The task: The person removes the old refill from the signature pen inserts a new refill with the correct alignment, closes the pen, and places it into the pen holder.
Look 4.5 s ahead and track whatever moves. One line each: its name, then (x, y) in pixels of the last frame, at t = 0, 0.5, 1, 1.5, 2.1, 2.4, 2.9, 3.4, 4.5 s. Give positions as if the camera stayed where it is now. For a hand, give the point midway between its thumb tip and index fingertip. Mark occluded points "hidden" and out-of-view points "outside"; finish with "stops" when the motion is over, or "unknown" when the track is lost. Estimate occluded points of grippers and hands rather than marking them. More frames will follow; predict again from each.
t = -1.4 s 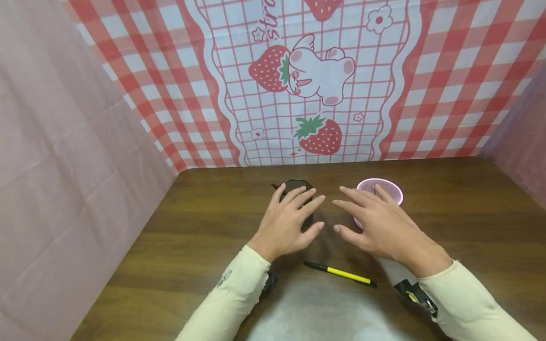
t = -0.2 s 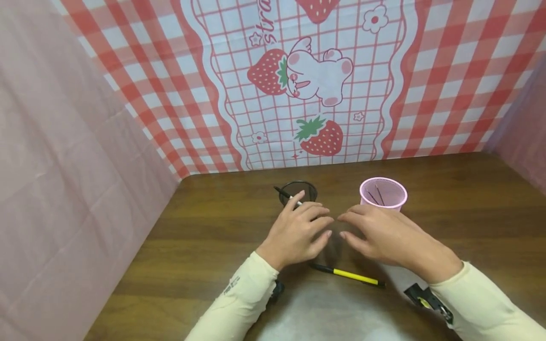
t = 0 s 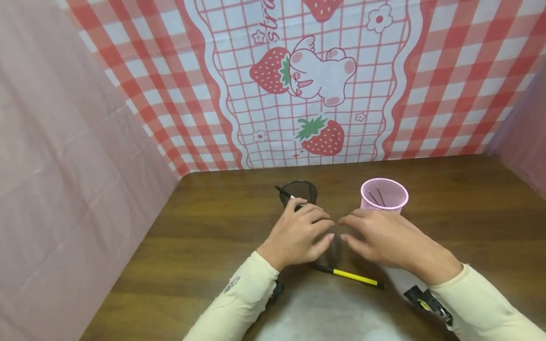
yellow pen barrel: (357, 278) (357, 278) (357, 278) (357, 278) (357, 278) (357, 278) (357, 278) (348, 274) (345, 269)
left hand: (337, 228) (338, 230) (336, 234) (329, 236) (322, 240) stops
right hand: (344, 230) (344, 235) (343, 238) (342, 239) (345, 252) (347, 262) (349, 270) (351, 277) (354, 267)

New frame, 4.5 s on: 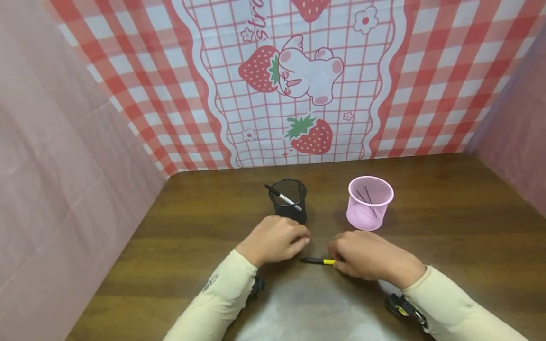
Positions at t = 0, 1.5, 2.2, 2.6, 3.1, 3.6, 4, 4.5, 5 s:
yellow pen barrel: (331, 262) (333, 248) (329, 241) (331, 239) (327, 239) (337, 240) (328, 237) (333, 232) (331, 231)
black pen grip section with refill: (312, 260) (314, 238) (314, 232) (313, 231) (312, 230) (312, 230) (309, 227) stops
left hand: (313, 238) (306, 223) (310, 223) (310, 222) (315, 229) (316, 230) (314, 227) stops
right hand: (342, 263) (344, 249) (340, 243) (339, 242) (338, 239) (340, 236) (336, 236) (337, 234) (337, 231)

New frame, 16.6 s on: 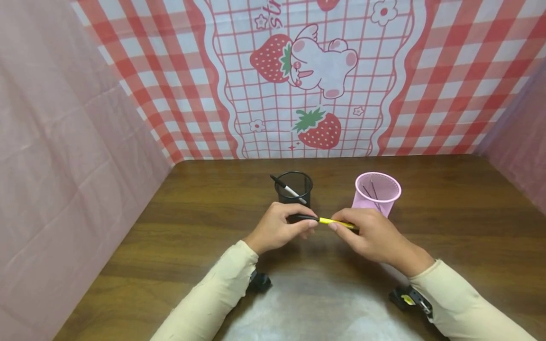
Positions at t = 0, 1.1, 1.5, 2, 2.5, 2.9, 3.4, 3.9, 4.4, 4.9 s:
black pen grip section with refill: (305, 217) (301, 215) (298, 213) (295, 212) (293, 210) (292, 210) (291, 208) stops
left hand: (320, 221) (318, 218) (314, 217) (310, 215) (310, 214) (309, 212) (307, 211) (306, 210) stops
right hand: (334, 226) (336, 224) (336, 223) (337, 223) (338, 222) (339, 221) (339, 221) (340, 220) (342, 219) (344, 217)

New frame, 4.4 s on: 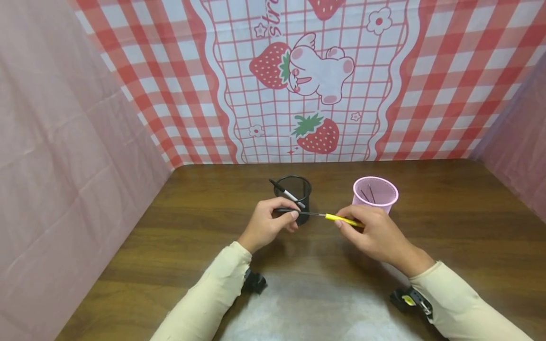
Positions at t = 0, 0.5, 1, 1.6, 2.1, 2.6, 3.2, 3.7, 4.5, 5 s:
yellow pen barrel: (344, 221) (345, 220) (347, 219) (346, 219) (343, 229) (344, 232) (345, 233) (345, 235) (347, 240) (342, 238)
right hand: (341, 223) (342, 220) (345, 220) (345, 221) (346, 231) (347, 235) (350, 237) (355, 240) (356, 243) (352, 241)

